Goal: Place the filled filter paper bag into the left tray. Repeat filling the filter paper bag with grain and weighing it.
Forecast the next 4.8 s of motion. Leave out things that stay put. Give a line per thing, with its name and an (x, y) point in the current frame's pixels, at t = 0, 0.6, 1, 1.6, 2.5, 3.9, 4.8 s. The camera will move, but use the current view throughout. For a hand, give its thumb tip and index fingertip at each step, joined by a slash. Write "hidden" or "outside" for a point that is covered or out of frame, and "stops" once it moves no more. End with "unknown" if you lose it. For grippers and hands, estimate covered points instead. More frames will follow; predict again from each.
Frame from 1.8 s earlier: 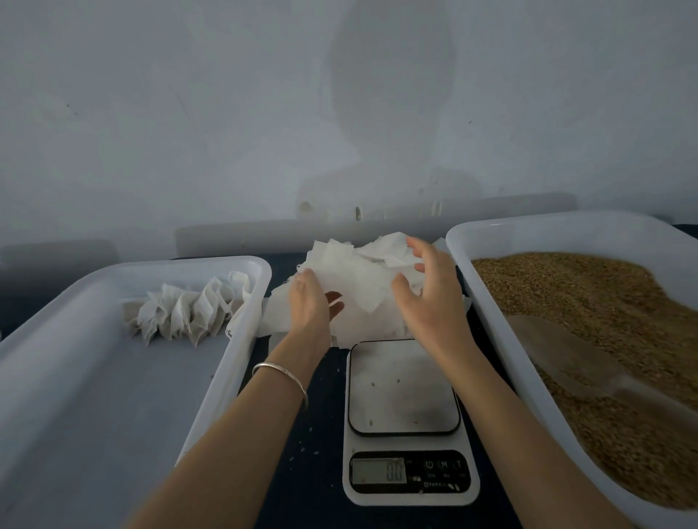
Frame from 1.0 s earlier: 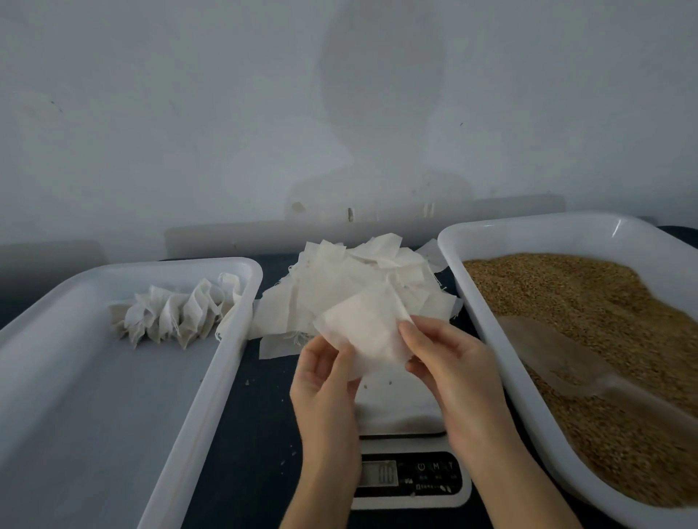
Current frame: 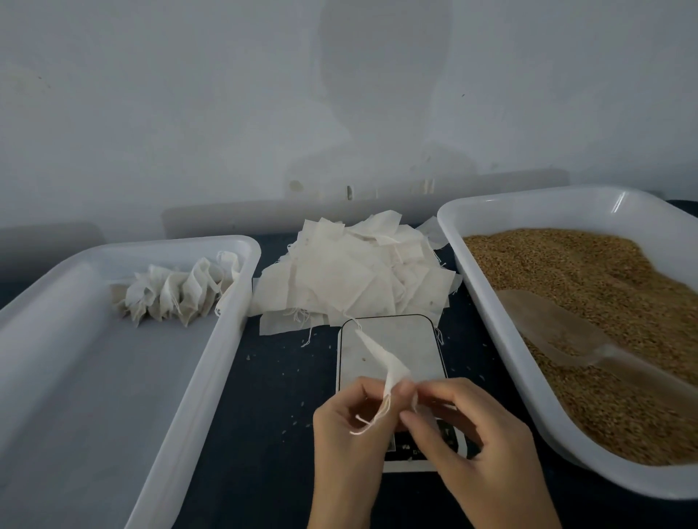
white filter paper bag: (387, 369) (407, 395) (409, 383) (440, 439) (391, 399) (394, 406) (377, 367)
clear plastic scoop: (578, 341) (578, 341) (578, 341) (578, 341) (578, 343) (599, 333) (545, 280)
left hand: (415, 386)/(414, 412) (404, 409)/(386, 435) (403, 407)/(395, 424) (490, 476)/(471, 346) (414, 405)/(405, 369) (416, 411)/(406, 388) (410, 368)/(395, 343)
right hand: (398, 411)/(399, 393) (446, 388)/(432, 390) (443, 410)/(418, 412) (408, 421)/(443, 469) (565, 376)/(583, 352) (630, 349)/(635, 355) (565, 326)/(566, 317)

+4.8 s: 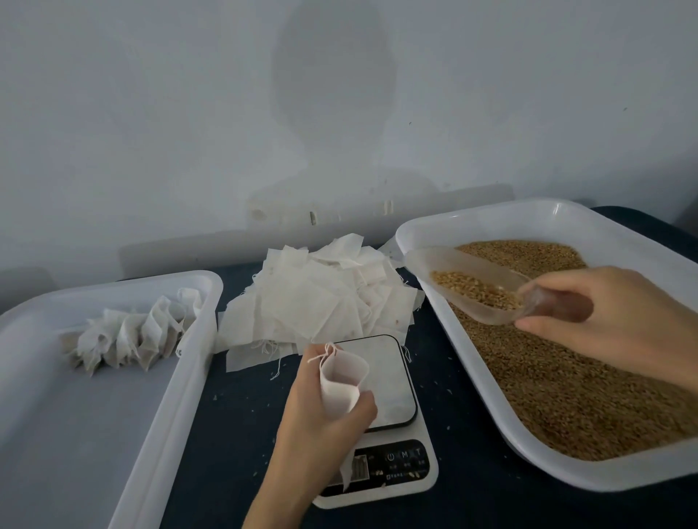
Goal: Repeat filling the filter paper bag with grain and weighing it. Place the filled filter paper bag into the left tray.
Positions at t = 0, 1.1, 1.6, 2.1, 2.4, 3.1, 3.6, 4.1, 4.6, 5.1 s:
white filter paper bag: (341, 395) (369, 376) (367, 370) (365, 365) (364, 362) (377, 373) (377, 373) (412, 363) (286, 347) (101, 345)
clear plastic scoop: (491, 292) (442, 320) (476, 314) (502, 309) (514, 307) (520, 330) (523, 332) (502, 334) (507, 337) (507, 337)
left hand: (374, 391)/(357, 368) (394, 377)/(377, 338) unknown
right hand: (510, 335)/(511, 327) (476, 331)/(500, 313) unknown

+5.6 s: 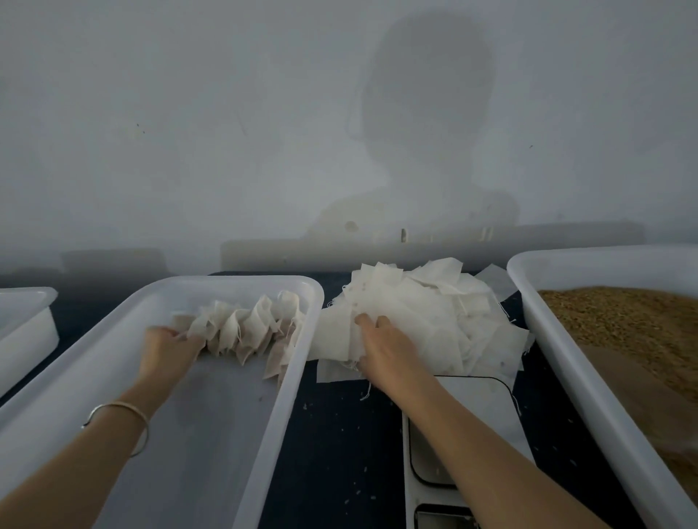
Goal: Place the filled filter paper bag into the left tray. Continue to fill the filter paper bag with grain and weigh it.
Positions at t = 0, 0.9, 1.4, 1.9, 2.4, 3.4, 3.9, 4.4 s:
white filter paper bag: (191, 330) (207, 368) stops
white filter paper bag: (395, 316) (400, 313) (445, 306) (544, 328) (488, 436) (498, 453) (457, 440) (510, 481)
left hand: (198, 338)/(191, 346) (318, 349)/(322, 322) (343, 314)/(334, 291) (512, 339)/(534, 356) (527, 469)/(562, 482) (487, 469)/(488, 527) (519, 482)/(510, 503) (547, 513)/(574, 454)
right hand: (362, 357)/(358, 319) (423, 309)/(413, 283) (469, 320)/(471, 294) (611, 343)/(618, 309) (502, 443)/(492, 432) (494, 496)/(503, 451) (506, 490)/(489, 492) (528, 477)/(525, 513)

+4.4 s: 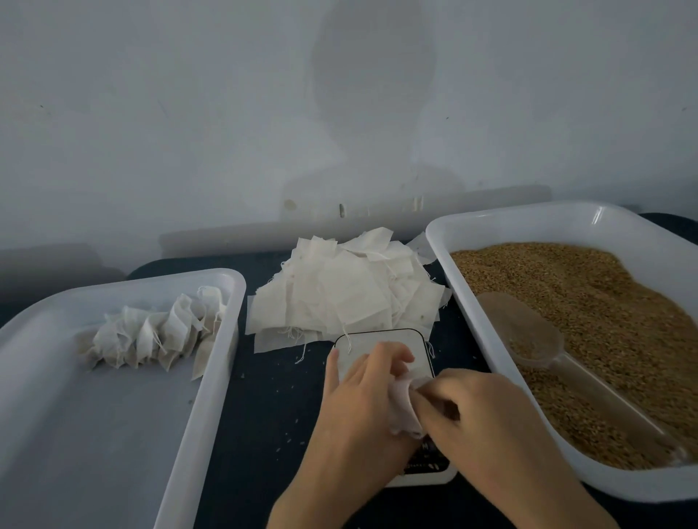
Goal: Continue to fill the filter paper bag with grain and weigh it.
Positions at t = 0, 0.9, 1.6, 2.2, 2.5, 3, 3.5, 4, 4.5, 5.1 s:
white filter paper bag: (402, 404) (401, 400) (403, 403) (373, 380) (377, 380) (396, 399) (403, 394) (407, 399) (396, 399) (374, 336)
clear plastic scoop: (537, 340) (557, 311) (540, 296) (492, 326) (475, 340) (473, 350) (472, 348) (478, 347) (479, 352) (507, 251)
left hand: (429, 423)/(438, 369) (444, 404)/(419, 381) (440, 408)/(422, 387) (403, 390)/(392, 363) (411, 395)/(403, 349) (425, 417)/(421, 371) (432, 406)/(421, 362) (431, 406)/(424, 370) (418, 396)/(420, 372) (398, 336)/(379, 302)
right hand: (400, 391)/(405, 423) (596, 335)/(588, 327) (575, 325)/(569, 318) (573, 356)/(512, 302) (560, 358)/(490, 305) (515, 356)/(462, 312) (511, 364)/(475, 335) (532, 359)/(481, 323) (546, 360)/(490, 332) (516, 291)/(513, 291)

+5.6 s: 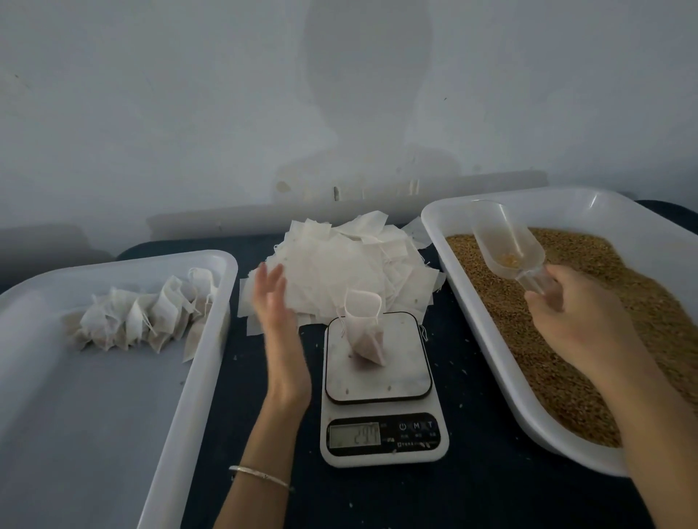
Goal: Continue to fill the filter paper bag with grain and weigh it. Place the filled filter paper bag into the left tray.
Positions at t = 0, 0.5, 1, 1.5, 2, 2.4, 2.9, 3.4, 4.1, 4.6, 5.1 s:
white filter paper bag: (364, 327) (364, 327) (364, 327) (364, 327) (364, 327) (372, 318) (283, 274) (187, 332) (180, 336) stops
white filter paper bag: hidden hidden hidden hidden hidden hidden hidden (347, 286) (378, 245) (393, 353) (404, 373)
clear plastic scoop: (510, 247) (509, 251) (503, 260) (502, 267) (497, 285) (495, 294) stops
left hand: (277, 288)/(271, 259) (235, 311)/(250, 309) (238, 316)/(251, 318) (243, 315)/(252, 315) (269, 314)/(269, 310) (419, 343)/(390, 318) (260, 241)/(268, 238) (187, 310)/(187, 301) (360, 221)/(351, 240) (373, 356)/(371, 344) (425, 427)/(412, 396)
right hand: (526, 292)/(529, 279) (528, 295)/(530, 281) (525, 299)/(533, 277) (524, 303)/(532, 278) (520, 314)/(526, 295) (496, 304)/(512, 271) (335, 261)/(334, 246) (332, 296)/(341, 274) (407, 217)/(396, 215) (435, 364)/(426, 328) (387, 424)/(400, 434)

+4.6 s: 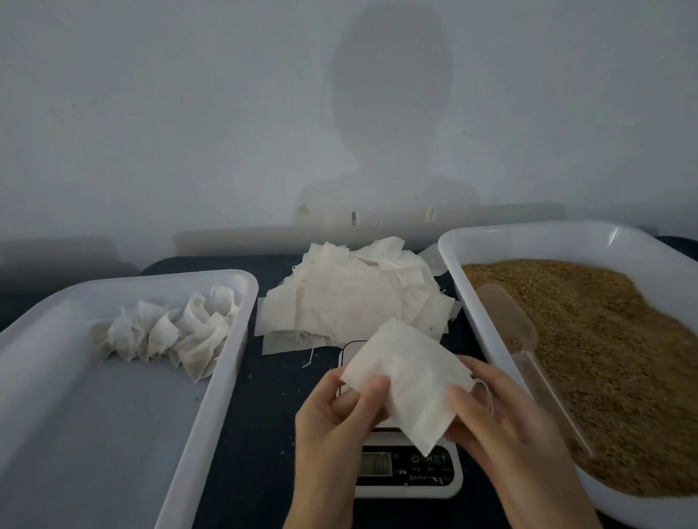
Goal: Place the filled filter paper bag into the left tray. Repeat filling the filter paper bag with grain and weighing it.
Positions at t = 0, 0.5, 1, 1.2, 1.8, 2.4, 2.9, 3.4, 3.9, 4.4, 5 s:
white filter paper bag: (408, 382) (419, 403) (395, 427) (393, 438) (392, 480) (394, 454) (415, 460) (406, 469) (400, 456) (381, 438) (381, 420)
clear plastic scoop: (515, 327) (515, 327) (515, 327) (515, 327) (515, 327) (515, 327) (515, 327) (515, 327) (516, 327) (577, 380) (571, 321)
left hand: (390, 384)/(388, 371) (442, 461)/(428, 428) (369, 432)/(378, 415) (367, 431)/(381, 422) (397, 454)/(401, 462) (414, 470)/(415, 433) (433, 475)/(443, 426) (430, 497)/(427, 407) (429, 492)/(433, 435) (410, 464)/(413, 410) (408, 444)/(411, 397)
right hand: (451, 397)/(443, 358) (403, 455)/(414, 466) (396, 444)/(420, 461) (403, 458)/(398, 465) (389, 449)/(372, 434) (445, 440)/(424, 439) (417, 440)/(398, 406) (439, 411)/(429, 410) (526, 380)/(552, 384) (600, 374)/(622, 390) (617, 371)/(609, 359)

